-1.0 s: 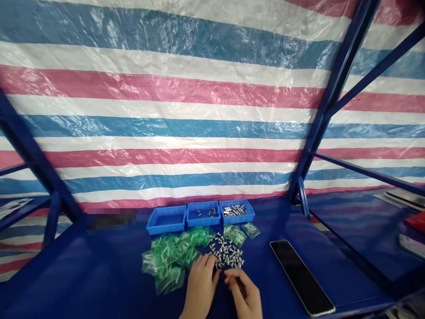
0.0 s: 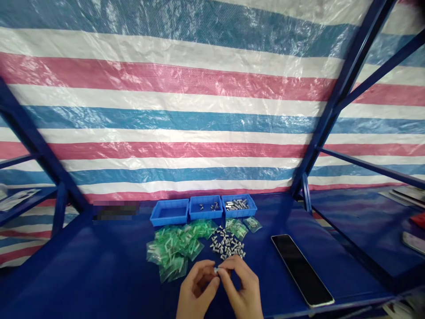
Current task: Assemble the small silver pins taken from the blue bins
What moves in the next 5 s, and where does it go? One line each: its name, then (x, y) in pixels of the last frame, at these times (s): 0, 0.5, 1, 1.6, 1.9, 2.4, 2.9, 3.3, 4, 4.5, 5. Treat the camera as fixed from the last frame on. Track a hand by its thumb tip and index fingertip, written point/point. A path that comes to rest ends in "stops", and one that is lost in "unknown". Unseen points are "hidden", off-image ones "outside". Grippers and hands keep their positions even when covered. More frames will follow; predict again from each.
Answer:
small silver pin: (216, 270) (211, 252) hidden hidden hidden hidden hidden hidden hidden hidden hidden
small silver pin: hidden hidden hidden hidden (211, 248) (214, 265) (215, 268) (216, 270) hidden hidden hidden
left hand: (219, 276)/(214, 267) (211, 251)/(211, 250) (207, 228)/(211, 227) (208, 248)/(216, 251) (209, 249)/(210, 251) (215, 268)/(212, 268) (216, 275)/(212, 266) (217, 276)/(216, 271) (208, 208)/(210, 204) (212, 253)/(220, 247) (210, 250)/(216, 252)
right hand: (220, 268)/(218, 276) (218, 276)/(210, 277) (229, 275)/(223, 273) (228, 275)/(223, 274) (225, 269)/(221, 263) (219, 268)/(215, 268) (220, 268)/(218, 274) (217, 272)/(212, 282) (261, 267)/(258, 257) (288, 259)/(302, 244) (256, 255)/(266, 235)

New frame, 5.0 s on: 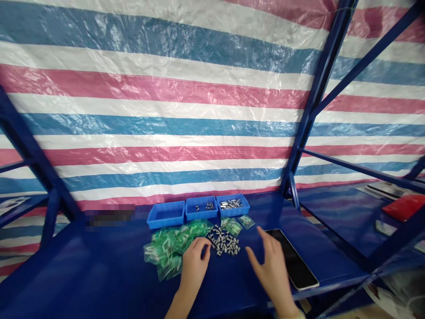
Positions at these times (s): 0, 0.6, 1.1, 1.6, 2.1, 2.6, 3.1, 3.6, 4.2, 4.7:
small silver pin: hidden (210, 256) (210, 261) (207, 267) hidden hidden hidden hidden hidden hidden
left hand: (206, 247)/(212, 248) (210, 260)/(210, 259) (214, 268)/(211, 261) (209, 269)/(209, 265) (205, 215)/(209, 208) (204, 223)/(209, 219) (205, 223)/(209, 220) (203, 224)/(208, 221) (215, 250)/(215, 248) (211, 247)/(215, 247)
right hand: (250, 247)/(258, 229) (213, 260)/(209, 261) (216, 261)/(214, 267) (202, 278)/(196, 286) (287, 272)/(296, 261) (301, 269)/(311, 273) (299, 270)/(311, 274) (313, 271)/(330, 275) (214, 217)/(206, 217) (260, 253)/(270, 237)

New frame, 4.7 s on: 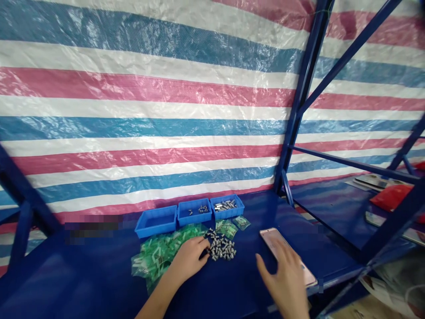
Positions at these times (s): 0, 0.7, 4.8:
smartphone: (287, 256) (253, 276) (228, 303)
left hand: (205, 254)/(210, 253) (244, 267)/(251, 268) unknown
right hand: (256, 256)/(266, 239) (254, 298)/(277, 271) (246, 280)/(242, 245)

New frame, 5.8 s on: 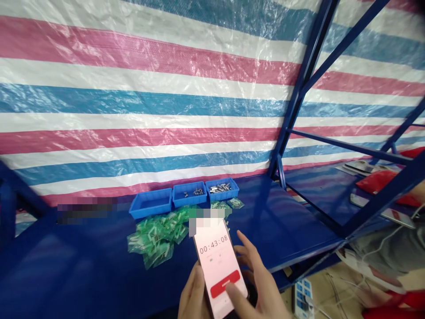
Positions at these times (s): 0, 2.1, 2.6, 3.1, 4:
smartphone: (220, 264) (269, 235) (266, 231) stops
right hand: (228, 280)/(238, 234) (298, 226)/(299, 217) (269, 229)/(267, 221) (212, 237)/(203, 235) (201, 229)/(197, 224)

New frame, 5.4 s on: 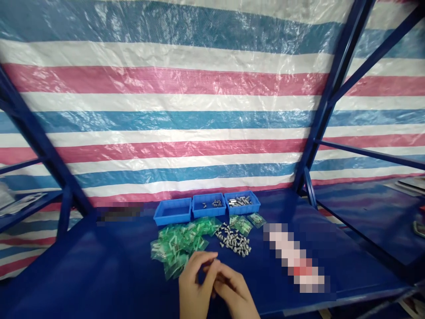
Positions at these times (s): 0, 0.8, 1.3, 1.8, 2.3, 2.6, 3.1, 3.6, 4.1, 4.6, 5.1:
small silver pin: hidden hidden hidden hidden hidden hidden hidden (217, 258) (224, 264) (226, 268) (220, 274)
left hand: (215, 257)/(217, 255) (222, 247)/(227, 248) (225, 268)/(223, 263) (225, 283)/(222, 270) (222, 264)/(225, 263) (211, 205)/(213, 199) (225, 247)/(233, 246) (216, 259)/(215, 258) (224, 266)/(219, 265) (222, 272)/(217, 264) (222, 278)/(223, 274)
right hand: (212, 278)/(204, 278) (240, 263)/(231, 261) (232, 269)/(225, 261) (230, 271)/(226, 276) (221, 275)/(212, 274) (227, 272)/(219, 269) (235, 263)/(228, 265) (235, 263)/(227, 262) (232, 272)/(223, 269) (232, 271)/(227, 273) (220, 278)/(210, 284)

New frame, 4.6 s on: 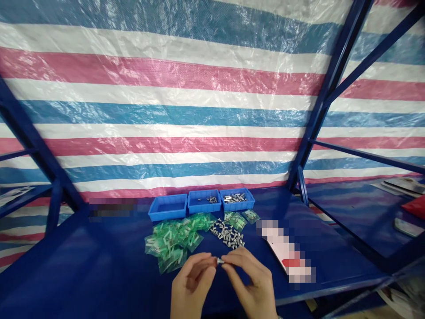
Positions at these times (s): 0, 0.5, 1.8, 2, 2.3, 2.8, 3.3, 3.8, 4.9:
smartphone: (286, 252) (286, 252) (294, 245) (297, 247) stops
small silver pin: (220, 261) (214, 268) hidden hidden hidden hidden hidden hidden hidden
small silver pin: hidden hidden hidden hidden hidden (215, 251) (217, 263) (212, 249) hidden
left hand: (215, 265)/(211, 258) (216, 271)/(216, 268) (209, 231)/(215, 226) (208, 233)/(213, 230) (211, 232)/(215, 233) (215, 250)/(214, 250) (221, 273)/(217, 261) (212, 247)/(212, 243) (189, 215)/(187, 202)
right hand: (226, 264)/(220, 266) (214, 271)/(203, 277) (291, 251)/(314, 239) (276, 242)/(290, 227) (236, 231)/(232, 224) (223, 250)/(218, 242) (219, 263)/(218, 267) (213, 267)/(206, 263) (243, 250)/(235, 242)

